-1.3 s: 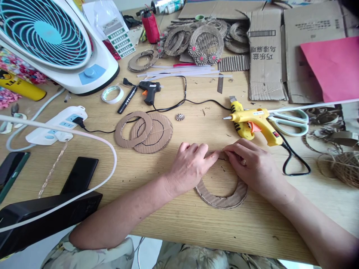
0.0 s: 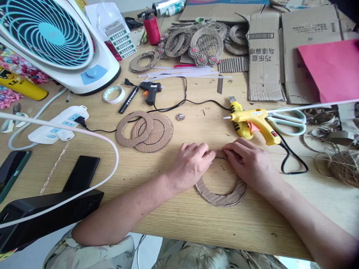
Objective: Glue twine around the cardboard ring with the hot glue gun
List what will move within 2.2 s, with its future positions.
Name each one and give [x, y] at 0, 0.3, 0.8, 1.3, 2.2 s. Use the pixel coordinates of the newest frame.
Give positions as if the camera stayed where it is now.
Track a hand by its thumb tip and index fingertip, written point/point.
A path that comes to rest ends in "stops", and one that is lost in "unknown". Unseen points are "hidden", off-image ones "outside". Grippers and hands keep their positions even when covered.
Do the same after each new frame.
brown cardboard ring: [220, 179] [220, 179] [219, 180] [219, 188] [215, 206]
left hand: [211, 159]/[215, 153] [210, 159]/[219, 150] [207, 162]/[202, 155] [215, 169]/[213, 153] [226, 176]/[223, 177]
right hand: [227, 151]/[223, 153] [227, 151]/[223, 152] [227, 153]/[223, 146] [227, 157]/[228, 167] [227, 168]/[227, 168]

